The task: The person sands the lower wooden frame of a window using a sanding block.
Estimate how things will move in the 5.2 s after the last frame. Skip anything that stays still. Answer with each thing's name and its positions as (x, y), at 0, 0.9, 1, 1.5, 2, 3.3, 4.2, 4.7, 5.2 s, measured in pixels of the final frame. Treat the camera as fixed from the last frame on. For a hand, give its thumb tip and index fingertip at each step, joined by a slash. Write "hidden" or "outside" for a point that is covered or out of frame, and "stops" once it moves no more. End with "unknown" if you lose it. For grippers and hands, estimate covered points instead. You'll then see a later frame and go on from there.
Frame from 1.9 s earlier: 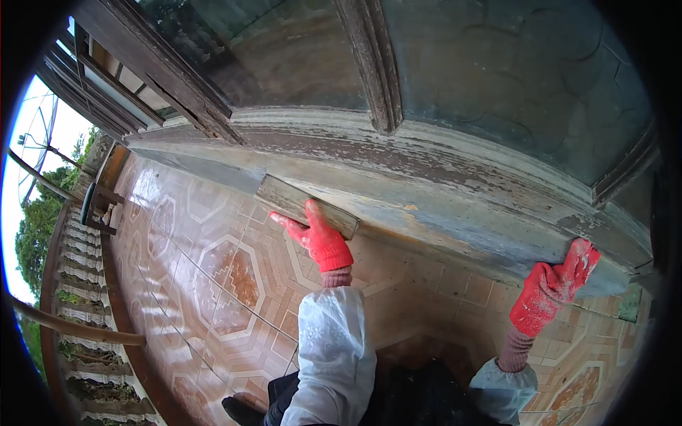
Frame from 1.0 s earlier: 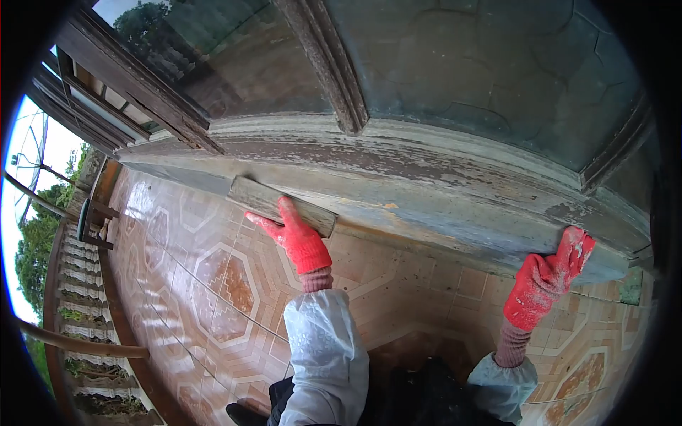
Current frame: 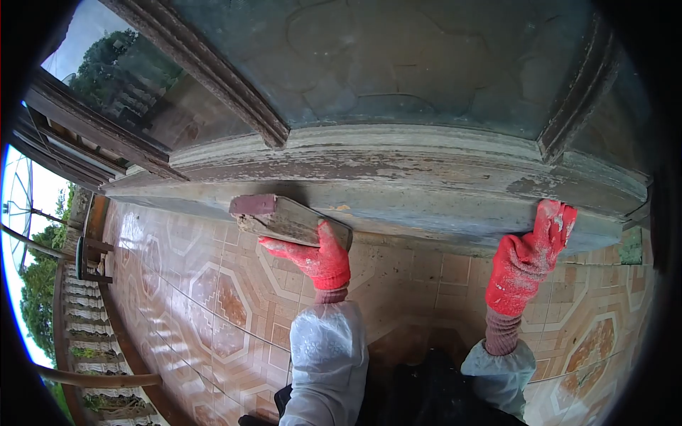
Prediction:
wooden sanding block with reddish sandpaper: (291, 222) (307, 228) (311, 228) (321, 223) (262, 216) (286, 225) (365, 225) (551, 260) (563, 264)
left hand: (308, 221)/(254, 236) (339, 228)/(278, 241) (347, 226)/(279, 242) (359, 232)/(288, 239) (267, 220)/(228, 232) (295, 223)/(251, 238) (335, 285)/(344, 259) (359, 330)/(379, 309) (327, 329)/(346, 304)
right hand: (519, 240)/(542, 202) (520, 239)/(541, 201) (522, 237)/(543, 200) (516, 238)/(542, 199) (514, 241)/(538, 201) (523, 238)/(549, 197) (345, 243)/(392, 222) (556, 244)/(569, 260) (588, 252)/(585, 247)

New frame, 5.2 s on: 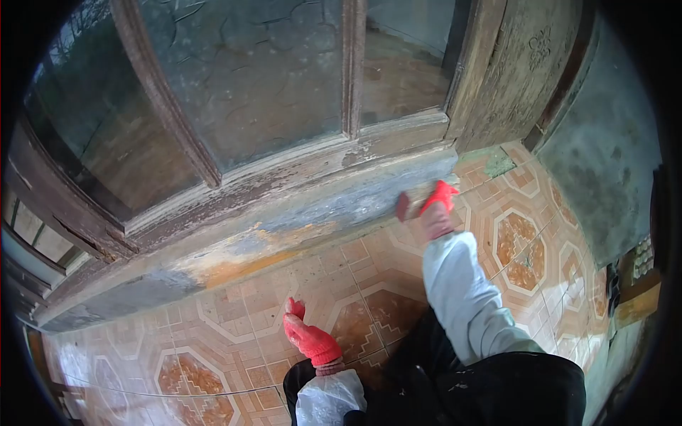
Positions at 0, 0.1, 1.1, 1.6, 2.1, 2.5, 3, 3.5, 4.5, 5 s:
wooden sanding block with reddish sandpaper: (426, 198) (425, 192) (280, 239) (411, 179) (301, 222) (409, 184) (412, 181) (337, 216) (444, 190) (349, 215)
left hand: (287, 317)/(290, 300) (286, 311)/(290, 294) (282, 318)/(304, 320) (282, 323)/(304, 324) (272, 328)/(293, 327) (282, 318)/(302, 320) (278, 321)/(296, 324) (278, 318)/(296, 321) (286, 316)/(305, 319) (286, 313)/(308, 315)
right hand: (437, 179)/(436, 179) (435, 181)/(434, 181) (267, 257)/(255, 235) (405, 202)/(405, 180) (286, 245)/(263, 229) (401, 206)/(391, 187) (402, 208)/(397, 185) (349, 217)/(377, 204) (451, 175)/(459, 176) (346, 238)/(324, 229)

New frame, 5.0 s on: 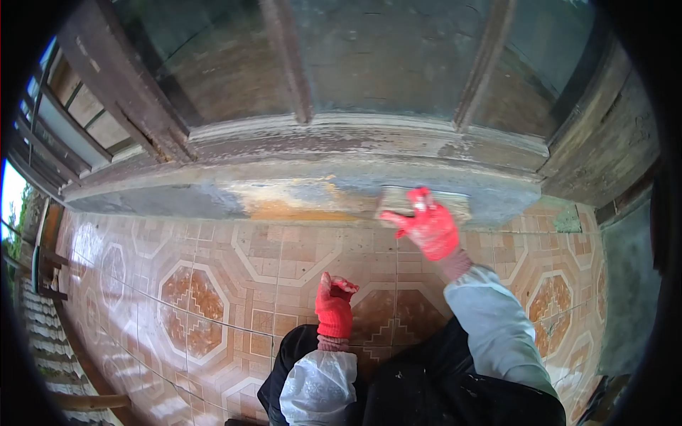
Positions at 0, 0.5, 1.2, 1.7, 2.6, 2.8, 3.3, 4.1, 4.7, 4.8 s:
wooden sanding block with reddish sandpaper: (423, 206) (296, 202) (516, 223) (460, 223) (296, 200) (417, 205) (474, 206) (478, 213) (441, 212) (459, 216)
left hand: (320, 274)/(340, 284) (309, 273)/(327, 275) (248, 334)/(266, 343) (250, 351)/(263, 352) (268, 292)/(288, 284) (270, 288)/(291, 283) (270, 292)/(285, 299) (325, 282)/(324, 283) (344, 201)/(359, 184) (341, 200)/(353, 184)
right hand: (410, 226)/(394, 209) (295, 212)/(257, 208) (489, 245)/(478, 203) (441, 275)/(389, 238) (288, 207)/(256, 215) (389, 209)/(356, 209) (449, 215)/(463, 190) (487, 204)/(507, 214) (476, 207)/(496, 210) (480, 207)/(500, 213)

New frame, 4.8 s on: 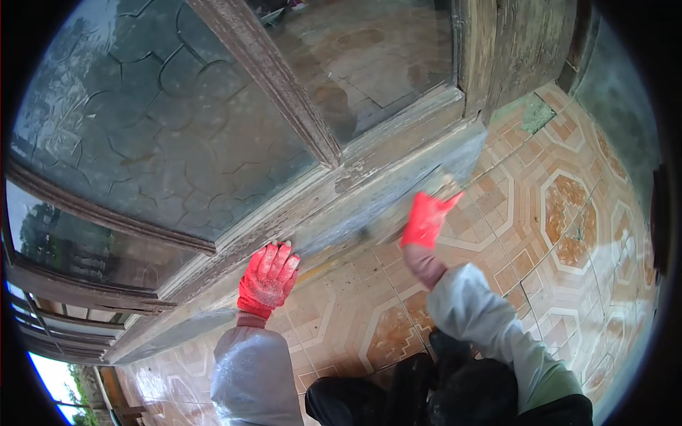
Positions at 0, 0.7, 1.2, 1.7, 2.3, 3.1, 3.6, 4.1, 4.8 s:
wooden sanding block with reddish sandpaper: (415, 208) (476, 172) (473, 171) (480, 153) (483, 156) (373, 211) (404, 205) (452, 193) (475, 169)
left hand: (294, 272)/(293, 256) (295, 272)/(294, 255) (294, 272)/(294, 255) (294, 275)/(294, 255) (295, 274)/(295, 253) (296, 277)/(294, 253) (322, 331)/(296, 322) stops
right hand: (429, 185)/(455, 175) (486, 152)/(488, 152) (486, 150)/(489, 152) (480, 136)/(513, 136) (487, 136)/(510, 135) (369, 218)/(385, 202) (375, 245)/(369, 217) (429, 204)/(406, 198) (460, 205)/(443, 196)

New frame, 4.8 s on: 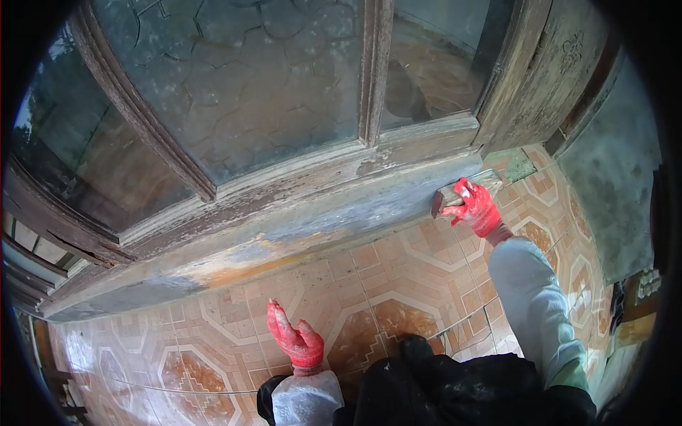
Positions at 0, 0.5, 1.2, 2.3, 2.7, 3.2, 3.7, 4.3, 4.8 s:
wooden sanding block with reddish sandpaper: (467, 193) (412, 207) (452, 181) (402, 199) (441, 191) (461, 194) (451, 195) (460, 194) (457, 189)
left hand: (299, 322)/(276, 305) (303, 322)/(281, 306) (294, 324)/(272, 308) (291, 323)/(273, 306) (293, 318)/(273, 302) (282, 328)/(261, 313) (286, 335)/(267, 320) (317, 300)/(291, 282) (304, 321)/(282, 303)
right hand: (445, 223)/(434, 210) (396, 220)/(390, 206) (444, 184)/(472, 174) (396, 210)/(431, 185) (445, 187)/(464, 182) (451, 175)/(471, 175) (449, 191)/(486, 182) (462, 185)/(487, 188) (468, 177)/(494, 177)

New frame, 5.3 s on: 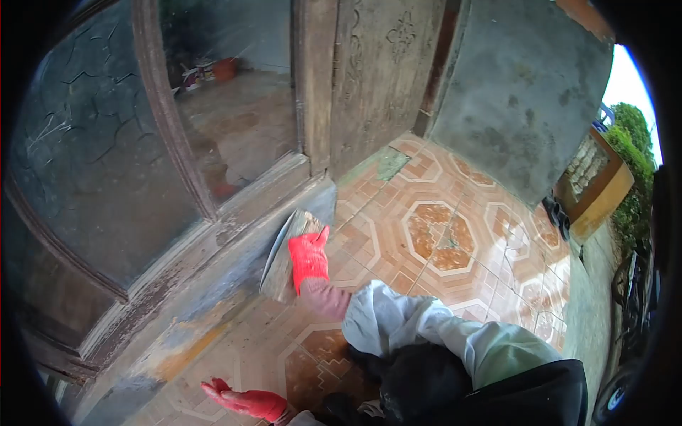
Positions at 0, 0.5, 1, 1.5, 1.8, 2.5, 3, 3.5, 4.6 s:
wooden sanding block with reddish sandpaper: (293, 256) (310, 225) (310, 225) (206, 313) (290, 248) (277, 255) (238, 288) (190, 328) (170, 344)
left hand: (223, 393)/(205, 383) (222, 385)/(207, 376) (229, 384)/(211, 376) (228, 383)/(211, 377) (217, 392)/(202, 384) (250, 346)/(240, 341) (245, 293)/(231, 301) (170, 336)/(168, 371) (174, 327)/(159, 363)
right hand: (297, 240)/(321, 229) (319, 207)/(334, 199) (307, 224)/(338, 193) (208, 319)/(184, 342) (289, 274)/(266, 278) (276, 275)/(253, 296) (266, 280)/(239, 262) (274, 285)/(245, 265) (307, 213)/(284, 185)

